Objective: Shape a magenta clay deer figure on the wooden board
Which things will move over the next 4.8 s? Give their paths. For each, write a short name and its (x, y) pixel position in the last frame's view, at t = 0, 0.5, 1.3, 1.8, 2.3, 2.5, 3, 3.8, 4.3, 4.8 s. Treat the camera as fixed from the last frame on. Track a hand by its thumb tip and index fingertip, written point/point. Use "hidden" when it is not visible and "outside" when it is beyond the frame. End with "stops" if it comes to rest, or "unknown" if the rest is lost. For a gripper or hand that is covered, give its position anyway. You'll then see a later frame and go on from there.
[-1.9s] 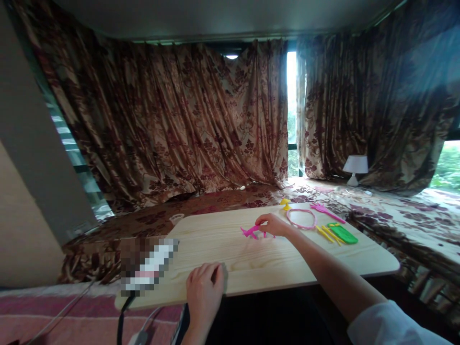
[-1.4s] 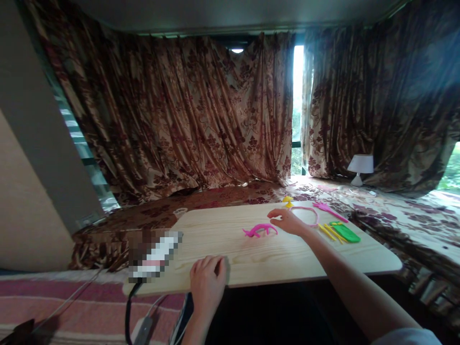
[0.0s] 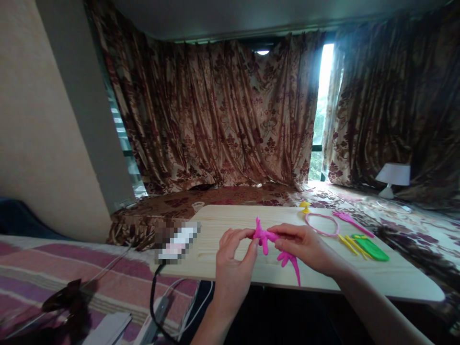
magenta clay deer figure: (274, 238) (277, 243) (274, 245) (273, 250) (271, 244) (270, 244) (271, 245) (271, 245) (274, 237) (273, 247)
left hand: (257, 241)/(258, 234) (252, 241)/(253, 231) (264, 251)/(264, 241) (259, 246)/(262, 244) (246, 250)/(246, 246) (247, 250)/(247, 247) (252, 252)/(252, 249) (263, 257)/(263, 254) (260, 252)/(263, 250) (261, 249)/(264, 260)
right hand: (275, 242)/(266, 233) (279, 249)/(268, 240) (279, 253)/(272, 241) (276, 254)/(267, 243) (269, 245)/(269, 245) (269, 244)/(269, 243) (288, 255)/(284, 244) (285, 243)/(282, 243) (276, 241)/(271, 235) (277, 254)/(271, 246)

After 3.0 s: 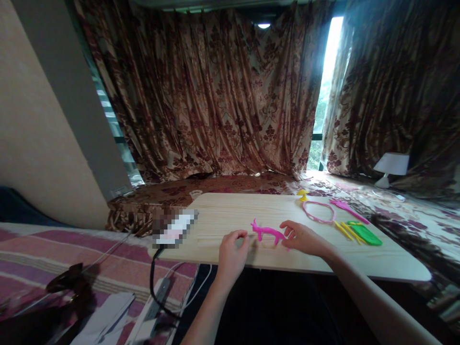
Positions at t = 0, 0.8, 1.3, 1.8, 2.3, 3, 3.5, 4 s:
magenta clay deer figure: (267, 231) (267, 231) (272, 223) (270, 233) (276, 236) (278, 230) (276, 230) (274, 231)
left hand: (249, 238)/(249, 235) (260, 243)/(260, 240) (257, 237)/(261, 236) (258, 235)/(261, 245) (260, 244)/(262, 232) (253, 240)/(258, 238) (270, 250)/(274, 247) (270, 249)/(275, 249)
right hand: (285, 241)/(281, 230) (283, 229)/(279, 229) (274, 227)/(268, 221) (274, 240)/(268, 232) (280, 240)/(272, 237) (281, 237)/(276, 230) (279, 234)/(273, 230) (277, 236)/(272, 231)

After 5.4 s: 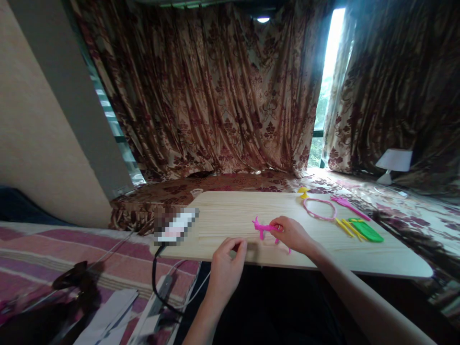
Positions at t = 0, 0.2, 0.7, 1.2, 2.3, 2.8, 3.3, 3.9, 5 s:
magenta clay deer figure: (269, 228) (270, 230) (270, 220) (270, 229) (268, 235) (275, 236) (272, 234) (270, 231) (273, 226)
left hand: (246, 244)/(249, 244) (246, 244)/(250, 244) (257, 233)/(257, 225) (256, 225)/(263, 226) (261, 217)/(260, 213) (276, 243)/(271, 246) (268, 238)/(268, 242) (268, 233)/(273, 234) (275, 230)/(275, 232)
right hand: (273, 230)/(270, 230) (275, 232)/(271, 233) (273, 224)/(266, 223) (275, 227)/(265, 222) (282, 239)/(273, 234) (282, 241)/(273, 237) (281, 239)/(272, 233) (284, 232)/(278, 230) (298, 220)/(294, 220)

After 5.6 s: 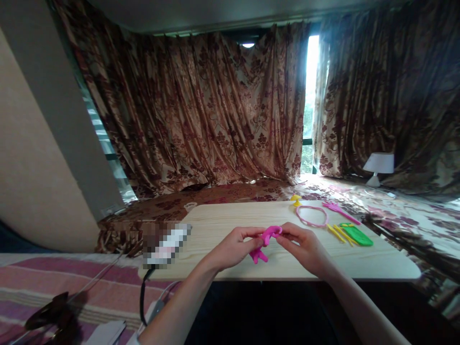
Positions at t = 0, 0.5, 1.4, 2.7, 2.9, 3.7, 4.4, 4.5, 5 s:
magenta clay deer figure: (267, 237) (264, 233) (257, 244) (251, 238) (251, 239) (254, 237) (257, 240) (259, 240) (261, 242)
left hand: (267, 240)/(275, 235) (264, 237)/(265, 232) (238, 231)/(242, 232) (254, 253)/(259, 255) (254, 256)/(256, 251) (257, 262)/(261, 259) (255, 261)/(258, 263) (255, 263)/(257, 260) (261, 266)/(264, 262)
right hand: (277, 238)/(272, 237) (278, 241)/(275, 244) (265, 236)/(265, 235) (252, 244)/(247, 243) (253, 244)/(249, 241) (256, 242)/(254, 238) (259, 248)/(255, 243) (261, 246)/(258, 241) (262, 256)/(259, 243)

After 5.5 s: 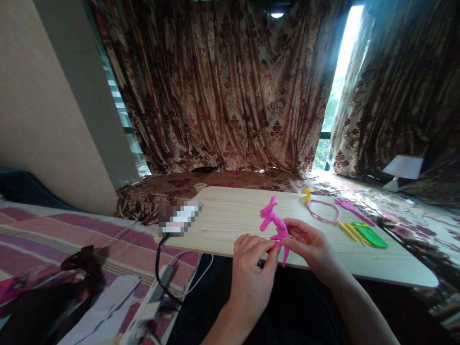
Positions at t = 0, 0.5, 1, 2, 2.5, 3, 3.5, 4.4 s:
magenta clay deer figure: (280, 225) (285, 222) (283, 226) (275, 220) (268, 225) (269, 225) (268, 224) (265, 226)
left hand: (277, 248)/(284, 249) (271, 242)/(276, 236) (274, 243)/(280, 243) (241, 233)/(245, 228) (245, 240)/(250, 237) (248, 240)/(253, 238) (249, 240)/(254, 237) (253, 227)/(254, 224)
right hand: (284, 240)/(280, 225) (288, 239)/(282, 222) (286, 241)/(280, 226) (280, 224)/(277, 221) (269, 226)/(269, 227) (271, 226)/(270, 228) (270, 225)/(270, 225) (270, 228)/(264, 229)

